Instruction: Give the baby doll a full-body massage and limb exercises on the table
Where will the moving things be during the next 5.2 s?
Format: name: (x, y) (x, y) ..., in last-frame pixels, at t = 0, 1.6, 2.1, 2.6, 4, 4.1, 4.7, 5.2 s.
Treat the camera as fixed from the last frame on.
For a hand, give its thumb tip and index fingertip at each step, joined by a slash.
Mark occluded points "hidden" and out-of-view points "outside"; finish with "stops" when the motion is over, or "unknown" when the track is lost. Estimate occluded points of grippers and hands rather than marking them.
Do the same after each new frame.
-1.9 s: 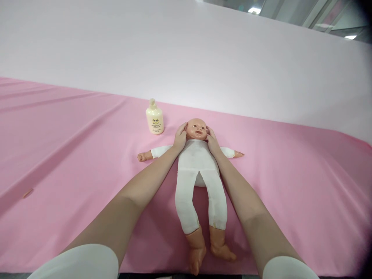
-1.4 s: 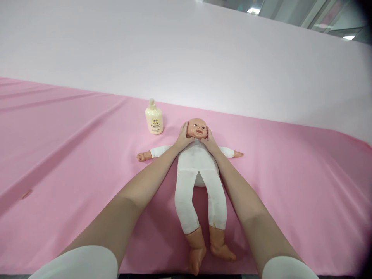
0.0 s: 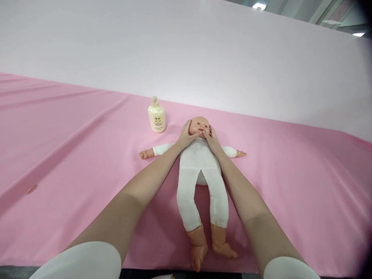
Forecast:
left hand: (200, 133)/(191, 119) (197, 129)/(191, 120) (194, 125)/(191, 119) unknown

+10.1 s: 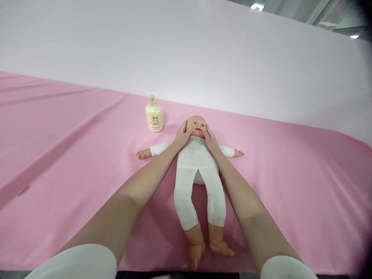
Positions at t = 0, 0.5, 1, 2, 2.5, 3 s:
left hand: (193, 126)/(188, 119) (190, 125)/(188, 119) (198, 137)/(187, 118) unknown
right hand: (203, 128)/(205, 122) (204, 128)/(206, 120) (199, 136)/(207, 121) (205, 129)/(206, 121) (201, 134)/(205, 121) unknown

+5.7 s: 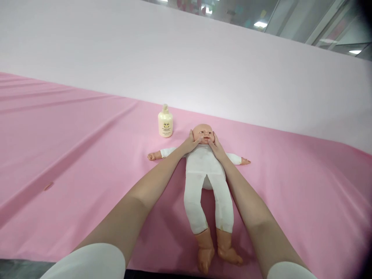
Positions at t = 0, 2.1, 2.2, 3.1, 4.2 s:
left hand: (202, 136)/(191, 129) (245, 148)/(247, 128) (246, 143)/(245, 123) (216, 159)/(219, 150) (208, 162)/(213, 153)

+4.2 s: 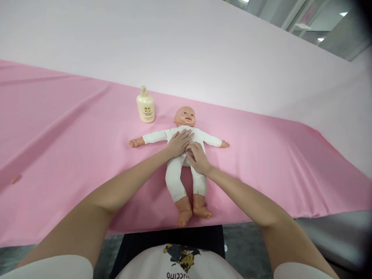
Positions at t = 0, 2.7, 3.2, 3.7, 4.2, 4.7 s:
right hand: (187, 154)/(184, 150) (187, 151)/(182, 141) (186, 149)/(183, 146) (186, 140)/(185, 136) (187, 140)/(196, 134) (180, 146)/(178, 135)

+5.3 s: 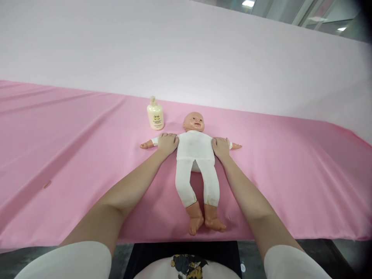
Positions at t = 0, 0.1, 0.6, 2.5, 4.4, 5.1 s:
left hand: (178, 138)/(178, 139) (178, 138)/(177, 139) (183, 140)/(179, 147) unknown
right hand: (214, 139)/(212, 140) (214, 139)/(211, 140) (208, 140)/(210, 148) (211, 139)/(219, 126) unknown

